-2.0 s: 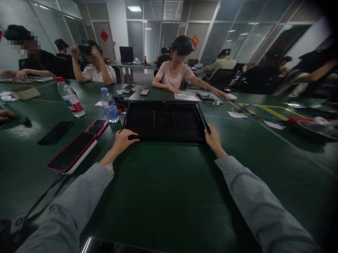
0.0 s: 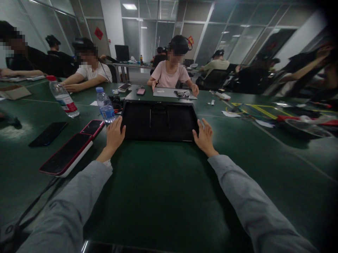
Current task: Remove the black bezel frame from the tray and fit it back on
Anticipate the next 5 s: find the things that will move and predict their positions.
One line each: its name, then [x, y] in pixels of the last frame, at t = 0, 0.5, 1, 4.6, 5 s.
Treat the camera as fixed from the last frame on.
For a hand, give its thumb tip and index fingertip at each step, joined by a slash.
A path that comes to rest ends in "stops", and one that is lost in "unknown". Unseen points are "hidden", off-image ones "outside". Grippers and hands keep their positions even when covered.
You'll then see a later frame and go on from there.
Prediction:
black bezel frame: [160, 119] [160, 119] [160, 120] [187, 110] [162, 124]
left hand: [124, 127]/[123, 118] [121, 129]/[120, 121] [120, 130]/[119, 124] [124, 127]/[121, 121] [119, 126]/[119, 124]
right hand: [195, 131]/[198, 120] [197, 132]/[202, 123] [199, 133]/[200, 126] [229, 129]/[240, 121] [199, 134]/[203, 129]

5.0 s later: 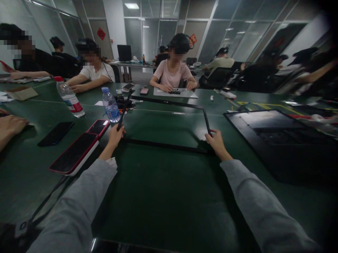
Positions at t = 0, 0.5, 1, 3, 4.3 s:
black bezel frame: [166, 124] [165, 127] [165, 127] [175, 109] [167, 119]
black plastic tray: [283, 142] [283, 142] [283, 142] [194, 124] [167, 122]
left hand: [124, 126]/[123, 124] [125, 130]/[124, 127] [129, 129]/[128, 125] [136, 132]/[133, 129] [140, 137]/[139, 133]
right hand: [204, 134]/[209, 129] [205, 136]/[204, 130] [205, 134]/[204, 128] [223, 142]/[224, 129] [207, 130]/[208, 122]

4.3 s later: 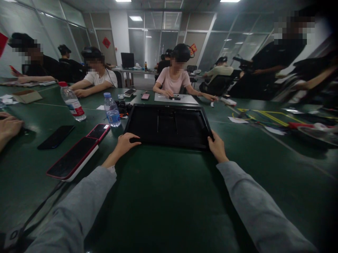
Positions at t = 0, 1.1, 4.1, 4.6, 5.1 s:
black bezel frame: [167, 124] [168, 126] hidden hidden [175, 123]
black plastic tray: [167, 127] [167, 127] hidden [291, 153] [291, 153]
left hand: [140, 142]/[139, 138] [126, 133]/[126, 128] [122, 131]/[123, 127] [123, 131]/[123, 127] [130, 132]/[125, 125]

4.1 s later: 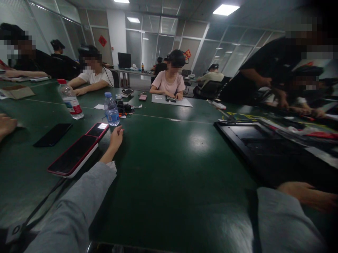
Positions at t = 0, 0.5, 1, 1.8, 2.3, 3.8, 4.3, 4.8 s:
black bezel frame: hidden hidden [172, 123] [160, 129] [160, 131] [171, 117] [168, 114] [164, 114]
black plastic tray: hidden [268, 150] [268, 150] [268, 150] [268, 150] [268, 150] [215, 136] [164, 127]
left hand: [121, 130]/[122, 126] [122, 130]/[122, 126] [129, 131]/[124, 124] [122, 132]/[122, 129] [125, 133]/[124, 131] [137, 135]/[133, 133] stops

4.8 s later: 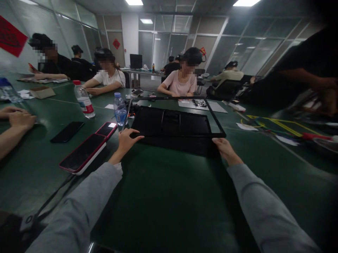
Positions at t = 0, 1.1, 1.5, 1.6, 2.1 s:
black bezel frame: [173, 116] [173, 126] stops
left hand: [143, 136]/[138, 133] [146, 142]/[144, 140] [133, 132]/[131, 127] stops

